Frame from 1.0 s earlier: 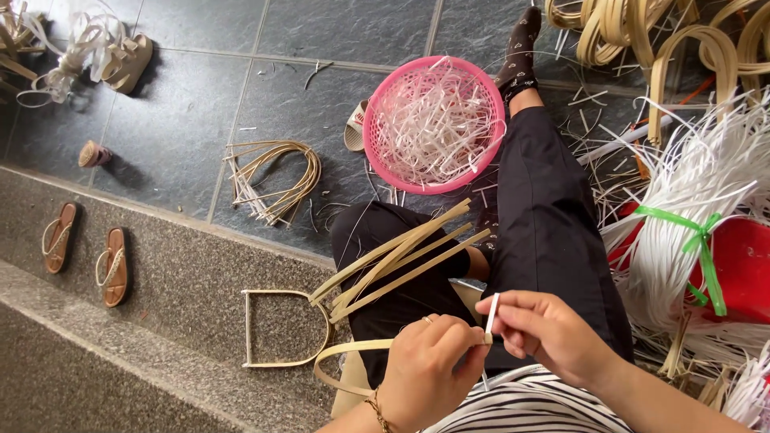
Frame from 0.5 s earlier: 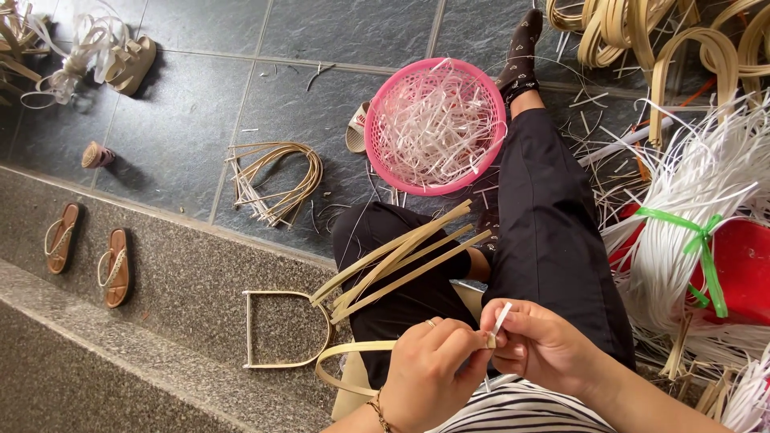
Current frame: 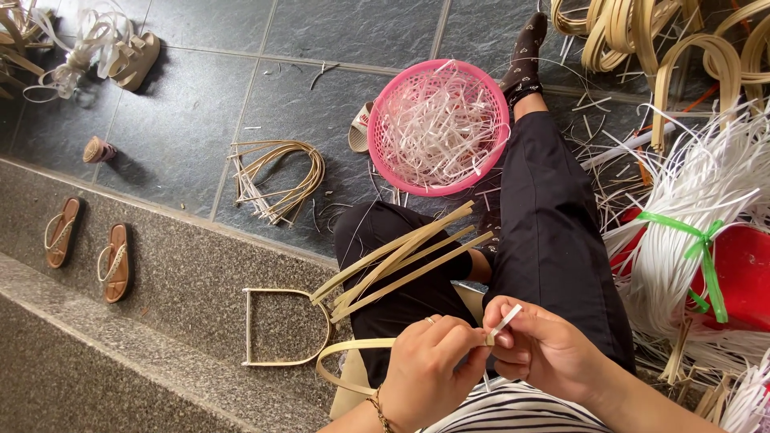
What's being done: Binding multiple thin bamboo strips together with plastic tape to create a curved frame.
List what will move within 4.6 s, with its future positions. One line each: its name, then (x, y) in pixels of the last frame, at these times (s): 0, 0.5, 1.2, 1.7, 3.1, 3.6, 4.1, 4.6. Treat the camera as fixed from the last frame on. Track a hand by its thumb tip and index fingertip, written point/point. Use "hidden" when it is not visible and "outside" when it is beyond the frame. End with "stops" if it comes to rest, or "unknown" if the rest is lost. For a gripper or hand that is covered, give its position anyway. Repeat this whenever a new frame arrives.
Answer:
U-shaped bamboo strip with white tape: (331, 350) (331, 346) (335, 336) (335, 336) (341, 343) (443, 352) (471, 371) (311, 356)
left hand: (486, 344)/(482, 341) (479, 340)/(487, 330) (500, 334)/(488, 328) (500, 347)/(483, 336) (471, 317)/(489, 303) (355, 230)/(352, 194) (359, 261)/(359, 234) (208, 351)/(211, 346)
right hand: (512, 310)/(499, 326) (504, 334)/(508, 329) (516, 334)/(510, 319) (512, 336)/(501, 326) (486, 311)/(479, 315) (542, 243)/(499, 244) (521, 248)/(498, 250) (496, 237)/(487, 210)

